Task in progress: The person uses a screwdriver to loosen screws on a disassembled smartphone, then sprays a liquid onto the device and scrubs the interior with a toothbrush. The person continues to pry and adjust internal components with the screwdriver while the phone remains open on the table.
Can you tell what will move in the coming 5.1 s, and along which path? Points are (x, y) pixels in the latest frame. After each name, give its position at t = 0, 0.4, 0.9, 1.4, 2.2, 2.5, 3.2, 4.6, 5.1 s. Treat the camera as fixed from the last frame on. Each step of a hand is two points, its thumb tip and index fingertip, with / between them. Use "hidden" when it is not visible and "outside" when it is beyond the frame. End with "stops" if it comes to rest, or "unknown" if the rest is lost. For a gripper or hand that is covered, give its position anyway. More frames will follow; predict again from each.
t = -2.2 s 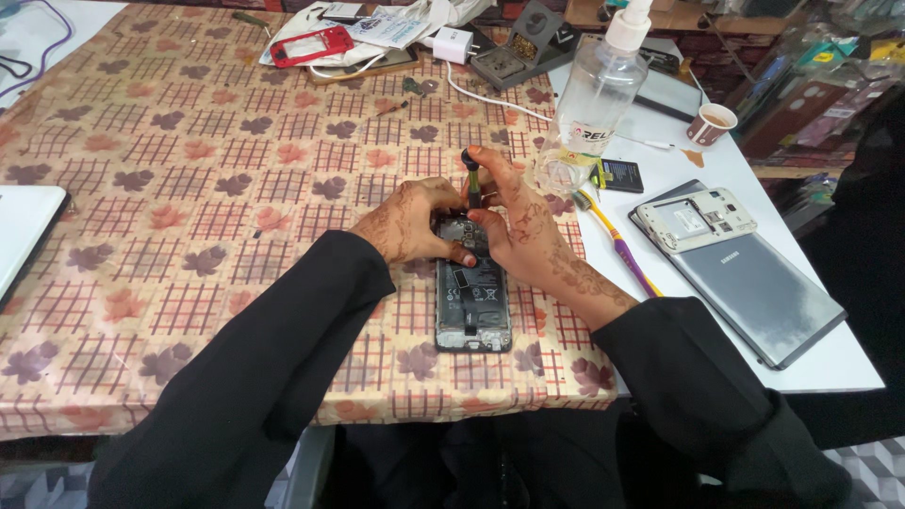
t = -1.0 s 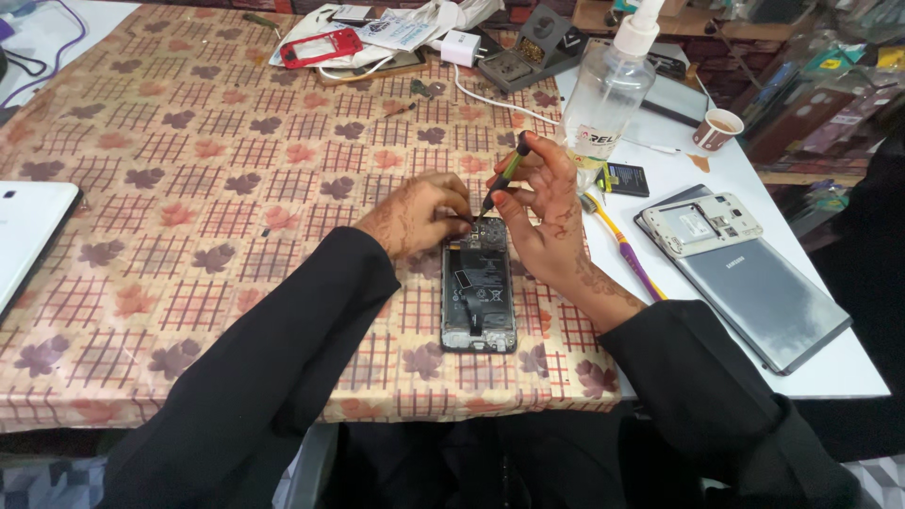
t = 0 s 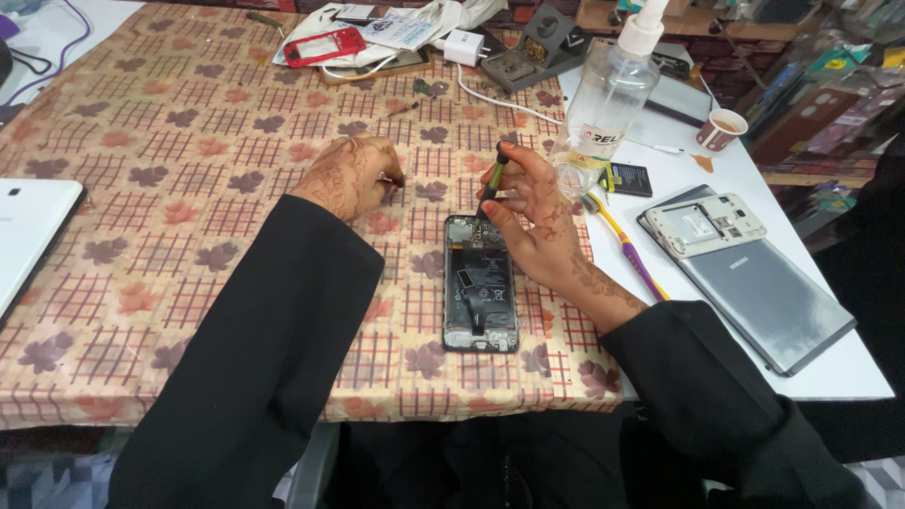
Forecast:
left hand: (384, 189)/(398, 178) (379, 194)/(393, 184) (361, 188)/(387, 177) (383, 192)/(401, 181) (456, 242)/(468, 225) (462, 246)/(471, 226) (461, 251)/(474, 231) (466, 251)/(472, 234) (413, 191)/(418, 183)

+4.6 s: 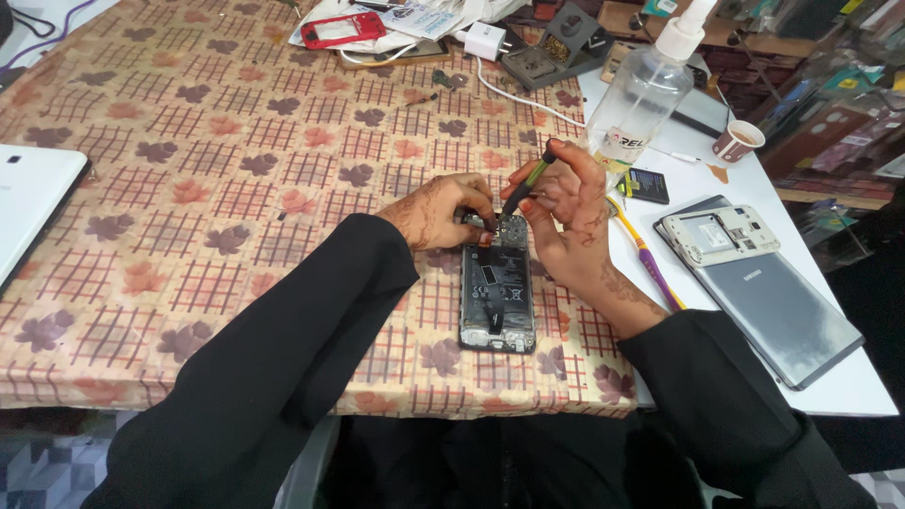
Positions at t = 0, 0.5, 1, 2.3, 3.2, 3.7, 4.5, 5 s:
black and green precision screwdriver: (529, 181) (527, 173) (506, 169) (467, 166) (484, 160) (490, 163) (496, 160) (492, 168)
left hand: (484, 245)/(490, 228) (432, 181)/(438, 172) (413, 185)/(426, 176) (395, 179)/(406, 169) (421, 192)/(432, 181) (435, 211)/(466, 197) stops
right hand: (525, 205)/(555, 143) (524, 193)/(558, 136) (500, 196)/(534, 140) (457, 187)/(466, 130) (475, 183)/(494, 118) (487, 182)/(507, 111) (488, 186)/(522, 108) (485, 193)/(510, 132)

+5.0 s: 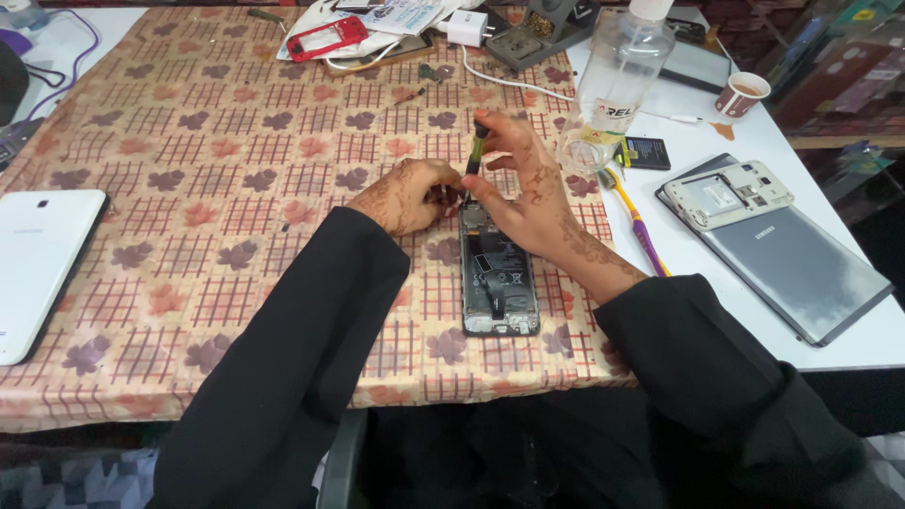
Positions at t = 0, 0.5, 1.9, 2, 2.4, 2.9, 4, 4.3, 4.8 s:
left hand: (437, 207)/(461, 189) (449, 210)/(462, 190) (447, 208)/(463, 188) (447, 209)/(460, 189) (444, 207)/(460, 190) (441, 206)/(462, 188) (450, 209)/(459, 194) (460, 213)/(459, 197) (424, 191)/(429, 176)
right hand: (473, 182)/(486, 118) (485, 175)/(496, 112) (477, 178)/(482, 121) (471, 187)/(479, 129) (467, 187)/(474, 130) (475, 175)/(486, 114) (484, 178)/(497, 114) (490, 177)/(507, 112) (486, 194)/(493, 120)

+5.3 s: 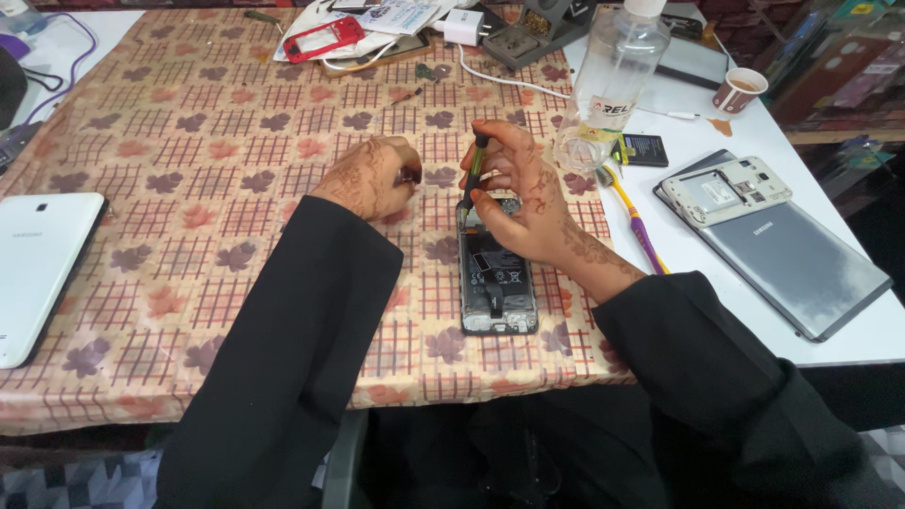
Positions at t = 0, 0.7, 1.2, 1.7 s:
right hand: (479, 196)/(479, 124) (477, 197)/(479, 125) (476, 198)/(475, 129) (467, 204)/(464, 147)

